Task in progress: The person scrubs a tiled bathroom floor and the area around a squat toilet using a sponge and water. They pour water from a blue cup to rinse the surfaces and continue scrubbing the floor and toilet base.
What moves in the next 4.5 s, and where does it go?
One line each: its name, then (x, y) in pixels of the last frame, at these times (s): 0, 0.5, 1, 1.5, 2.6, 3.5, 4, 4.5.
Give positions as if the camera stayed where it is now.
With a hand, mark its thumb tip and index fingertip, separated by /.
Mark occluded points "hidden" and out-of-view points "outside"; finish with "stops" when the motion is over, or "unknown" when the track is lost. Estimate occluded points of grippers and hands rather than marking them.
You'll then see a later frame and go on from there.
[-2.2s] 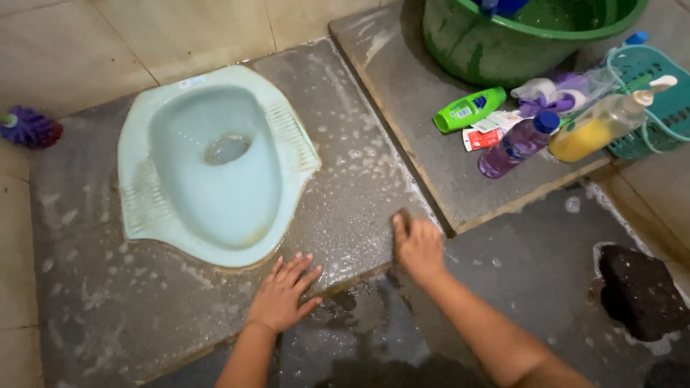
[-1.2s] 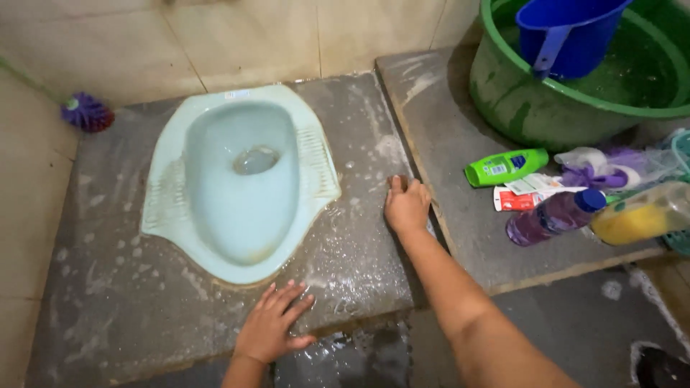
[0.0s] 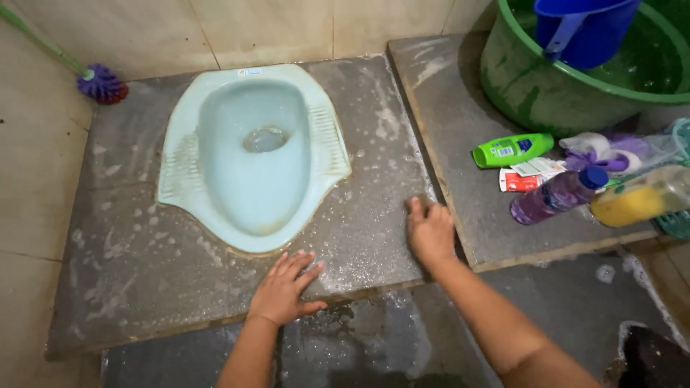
small dark brown scrubbing sponge: (418, 207) (374, 257) (266, 288) (232, 293) (238, 318) (92, 359) (335, 297) (347, 295)
left hand: (328, 308)/(325, 265) (322, 311)/(323, 269) (168, 375)/(165, 331) (166, 363)/(170, 325) (99, 364)/(117, 326) (63, 387)/(65, 344) (157, 375)/(178, 333) (222, 338)/(222, 295)
right hand: (409, 212)/(411, 207) (375, 240)/(385, 256) (292, 275)/(295, 272) (250, 302)/(232, 300) (237, 331)/(219, 329) (100, 362)/(80, 359) (343, 311)/(323, 307) (369, 306)/(350, 301)

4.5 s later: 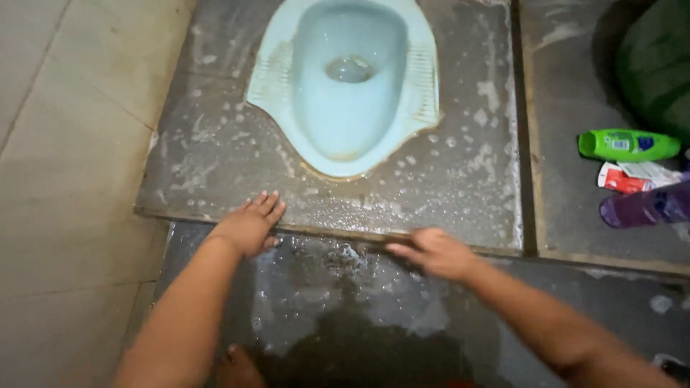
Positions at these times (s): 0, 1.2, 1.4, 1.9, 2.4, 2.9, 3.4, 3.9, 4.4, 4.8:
small dark brown scrubbing sponge: (399, 241) (489, 251) (432, 245) (371, 249) (325, 232) (321, 242) (424, 251) (464, 254) (469, 253) (425, 246)
left hand: (275, 243)/(281, 206) (285, 228)/(289, 209) (287, 228)/(288, 209) (269, 229)/(273, 209) (268, 228)/(274, 209) (262, 228)/(271, 208) (259, 229)/(271, 206) (303, 232)/(293, 201) stops
right hand: (418, 258)/(401, 247) (495, 260)/(477, 244) (440, 262)/(427, 246) (389, 257)/(371, 244) (334, 246)/(316, 233) (330, 259)/(313, 246) (431, 266)/(413, 254) (466, 268)/(445, 253) (477, 272)/(454, 255) (437, 262)/(423, 248)

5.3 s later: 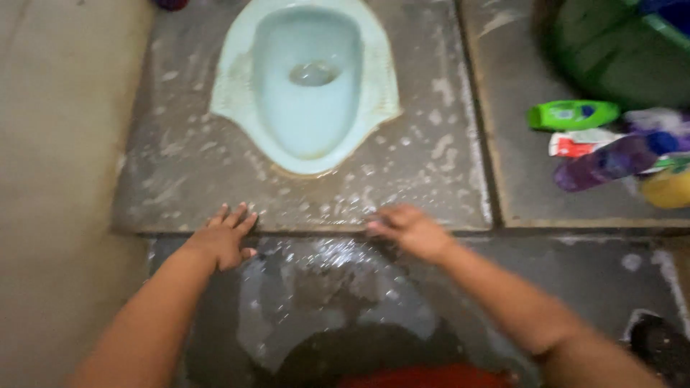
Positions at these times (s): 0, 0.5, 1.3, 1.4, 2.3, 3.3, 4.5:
small dark brown scrubbing sponge: (377, 223) (264, 230) (253, 237) (221, 239) (240, 233) (378, 213) (356, 213)
left hand: (253, 255)/(253, 220) (192, 279)/(187, 237) (166, 251)/(179, 224) (161, 249)/(181, 226) (157, 253)/(175, 224) (272, 241)/(308, 231) (273, 241)/(299, 228)
right hand: (391, 237)/(373, 228) (284, 241)/(266, 234) (257, 251)/(245, 244) (228, 251)/(216, 246) (231, 235)/(238, 234) (382, 210)/(376, 219) (360, 204)/(361, 223)

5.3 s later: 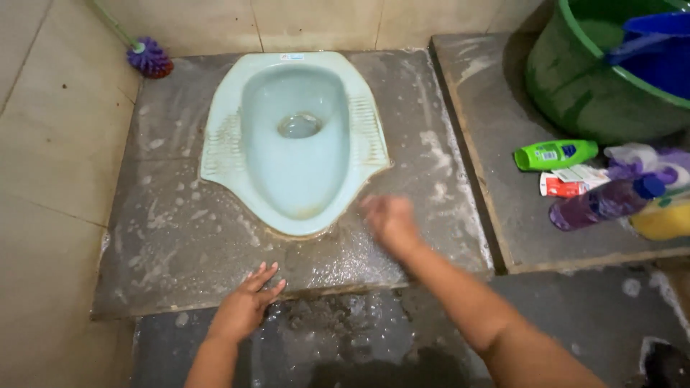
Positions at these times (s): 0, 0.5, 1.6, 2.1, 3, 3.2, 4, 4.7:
small dark brown scrubbing sponge: (371, 206) (379, 178) (356, 204) (308, 244) (301, 265) (231, 246) (166, 291) (138, 319)
left hand: (264, 305)/(286, 285) (265, 311)/(285, 288) (273, 309)/(285, 295) (215, 306)/(213, 279) (170, 309)/(204, 280) (180, 306)/(199, 279) (113, 270)/(102, 237) (92, 273)/(95, 247)
right hand: (376, 208)/(367, 208) (372, 188)/(373, 188) (333, 203)/(339, 219) (305, 246)/(301, 246) (302, 276)/(285, 258) (234, 282)/(228, 274) (168, 279)/(167, 274) (130, 333)/(128, 326)

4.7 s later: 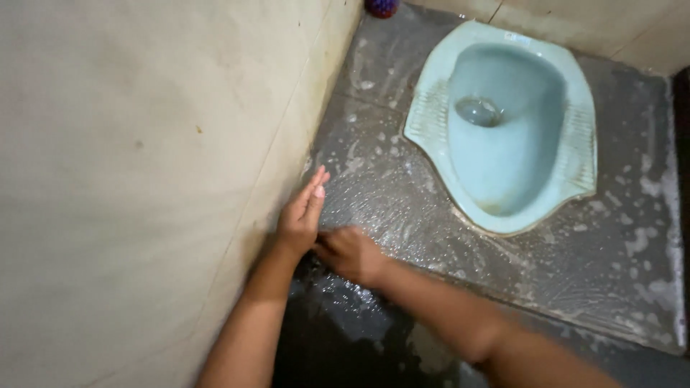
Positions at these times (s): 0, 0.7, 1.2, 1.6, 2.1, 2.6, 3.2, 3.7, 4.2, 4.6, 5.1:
small dark brown scrubbing sponge: (323, 242) (322, 240) (506, 294) (452, 275) (468, 269) (606, 241) (643, 251) (689, 206) (684, 252) (633, 262) (637, 239)
left hand: (319, 190)/(321, 165) (328, 204)/(332, 189) (351, 232)/(348, 218) (388, 278)/(388, 251) (414, 301)/(416, 259) (477, 294)/(470, 253) (470, 286)/(470, 259) (462, 283)/(464, 257) stops
right hand: (317, 252)/(311, 245) (323, 248)/(314, 243) (512, 311)/(494, 299) (458, 286)/(444, 278) (466, 278)/(472, 283) (610, 235)/(603, 253) (646, 242)/(629, 266) (676, 200)/(658, 211) (687, 248)/(660, 263) (630, 287)/(633, 262) (617, 259)/(622, 251)

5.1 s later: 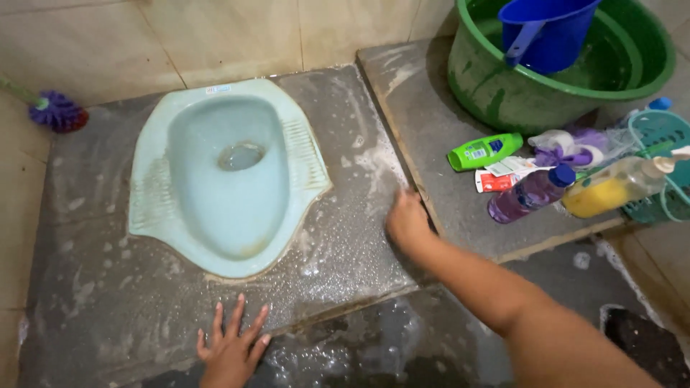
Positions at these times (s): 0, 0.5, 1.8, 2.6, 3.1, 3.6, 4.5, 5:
small dark brown scrubbing sponge: (404, 197) (394, 169) (314, 250) (160, 355) (145, 283) (133, 226) (118, 329) (142, 273)
left hand: (268, 337)/(265, 307) (269, 337)/(266, 307) (268, 332)/(268, 302) outside/(117, 376) outside/(23, 369) outside/(52, 372) outside/(113, 365) outside/(115, 366)
right hand: (400, 222)/(403, 212) (390, 191)/(393, 178) (316, 247)/(318, 247) (178, 348)/(162, 349) (86, 371)/(79, 373) (138, 253)/(122, 232) (141, 352)/(116, 319) (146, 304)/(124, 284)

